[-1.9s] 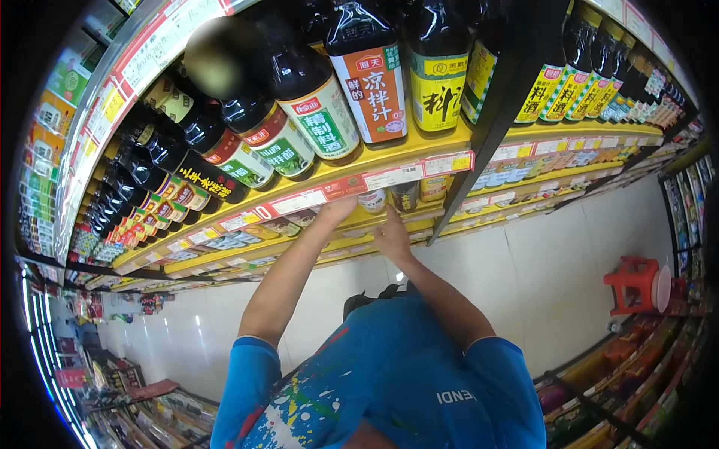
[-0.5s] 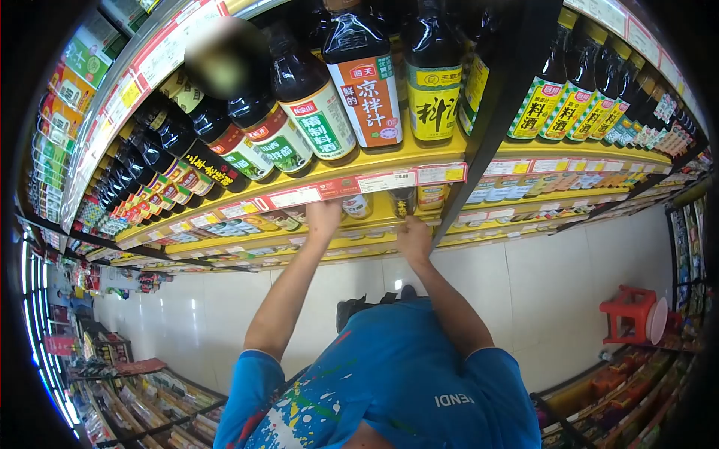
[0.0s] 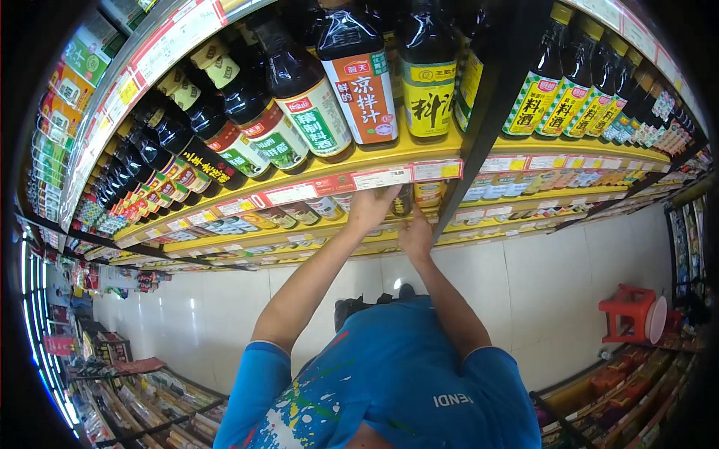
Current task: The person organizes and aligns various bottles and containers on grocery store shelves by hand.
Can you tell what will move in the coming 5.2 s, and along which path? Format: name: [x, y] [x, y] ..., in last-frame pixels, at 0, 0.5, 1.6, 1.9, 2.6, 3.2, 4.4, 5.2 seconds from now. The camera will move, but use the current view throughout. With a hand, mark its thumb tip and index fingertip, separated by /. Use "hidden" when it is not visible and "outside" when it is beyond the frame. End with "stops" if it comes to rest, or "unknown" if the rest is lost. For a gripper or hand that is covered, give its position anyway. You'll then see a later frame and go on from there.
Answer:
small dark bottle with black and yellow label: [401, 201] [400, 201] [382, 200] stops
left hand: [398, 186]/[387, 171] [401, 180]/[392, 165] [365, 178]/[367, 169] [376, 173]/[371, 163] [377, 172]/[371, 163] stops
right hand: [406, 221]/[416, 203] [407, 221]/[415, 202] [391, 224]/[398, 202] [390, 226]/[396, 204] [386, 219]/[398, 192] [381, 213]/[392, 186] [401, 214]/[412, 192] [400, 212]/[417, 187]

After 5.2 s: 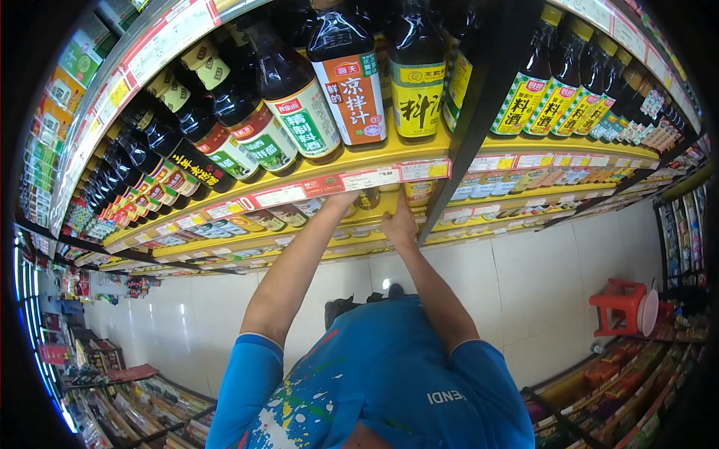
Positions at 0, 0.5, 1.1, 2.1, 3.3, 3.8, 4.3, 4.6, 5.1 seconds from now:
left hand: [368, 169]/[361, 159] [369, 169]/[361, 158] [367, 170]/[359, 158] [363, 173]/[359, 160] [359, 174]/[358, 166] [358, 177]/[359, 169] [355, 180]/[356, 172] stops
right hand: [389, 213]/[405, 187] [386, 204]/[401, 179] [374, 170]/[377, 159] [373, 159]/[379, 147] [375, 169]/[378, 157] [382, 180]/[384, 169] [369, 233]/[368, 220] [364, 231]/[366, 218] [361, 230]/[364, 219]

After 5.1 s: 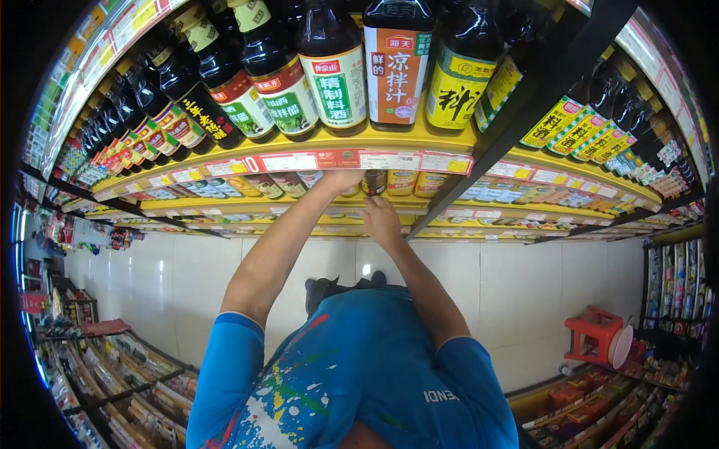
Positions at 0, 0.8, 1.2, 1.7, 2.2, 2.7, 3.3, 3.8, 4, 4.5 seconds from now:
right hand: [362, 211]/[367, 201] [366, 211]/[369, 199] [366, 212]/[368, 201] [397, 209]/[399, 207] [405, 204]/[407, 198] [400, 205]/[406, 198] [399, 211]/[402, 203] [421, 269]/[421, 268] [437, 286]/[439, 289] [437, 298]/[440, 303]

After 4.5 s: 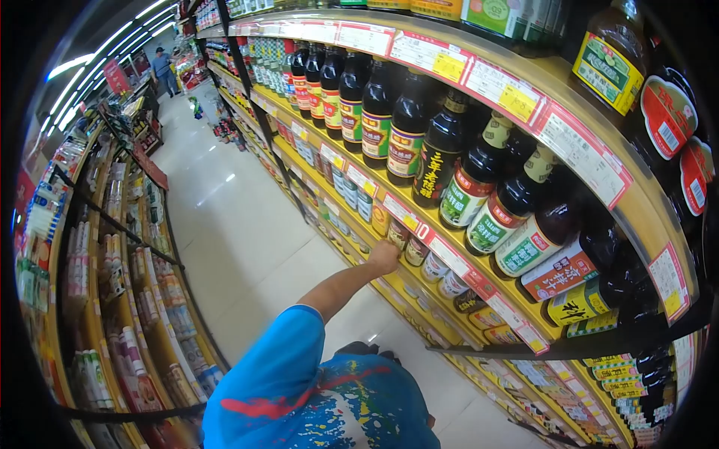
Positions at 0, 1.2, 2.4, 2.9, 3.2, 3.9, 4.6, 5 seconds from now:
left hand: [395, 259]/[396, 258] [352, 308]/[354, 307] [377, 404]/[375, 399] [454, 411]/[456, 399] [498, 390]/[497, 380] [521, 375]/[514, 370] stops
right hand: [421, 409]/[420, 413] [417, 409]/[418, 412] outside outside outside outside outside outside

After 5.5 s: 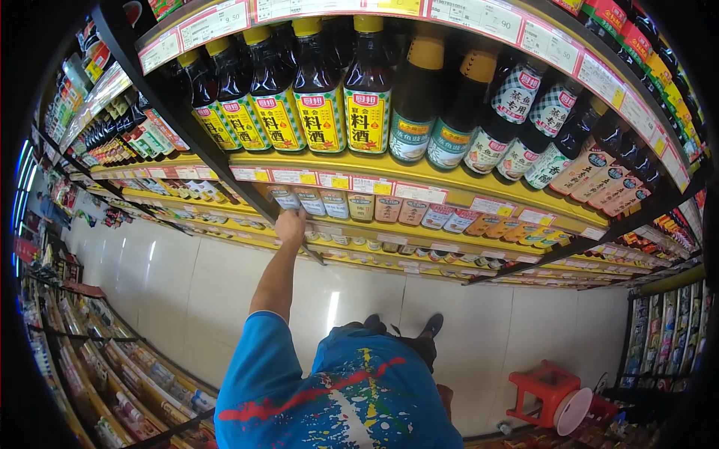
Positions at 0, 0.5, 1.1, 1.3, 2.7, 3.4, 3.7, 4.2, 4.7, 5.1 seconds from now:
small bottle with pale blue label: [285, 199] [284, 198] [283, 197] [281, 197] [278, 196] [276, 196] [270, 195] [269, 194] [268, 192] hidden
left hand: [303, 208]/[297, 216] [303, 207]/[297, 215] [300, 204]/[293, 215] [299, 204]/[293, 215] [296, 203]/[292, 214] [296, 197]/[294, 200] [297, 183]/[289, 176] [300, 174]/[296, 165] [295, 173]/[293, 165] [292, 172]/[290, 164]

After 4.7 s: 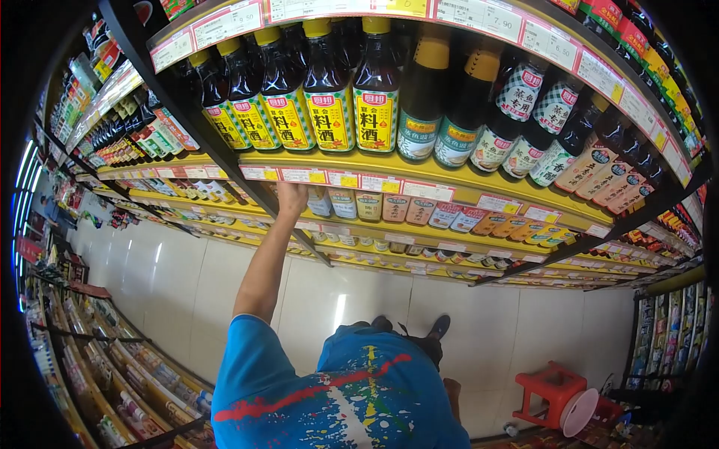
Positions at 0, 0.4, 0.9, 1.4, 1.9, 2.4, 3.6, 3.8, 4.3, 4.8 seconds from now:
small bottle with pale blue label: [319, 202] [319, 202] [319, 202] [319, 202] [318, 200] [319, 201] [311, 199] [311, 199] [291, 203] hidden
left hand: [304, 173]/[302, 164] [301, 172]/[299, 164] [301, 172]/[297, 164] [304, 180]/[292, 169] [338, 178]/[336, 170] [334, 178]/[333, 170] [327, 176]/[324, 166] [329, 179]/[326, 169] [285, 233]/[271, 193] [98, 331]/[106, 252]

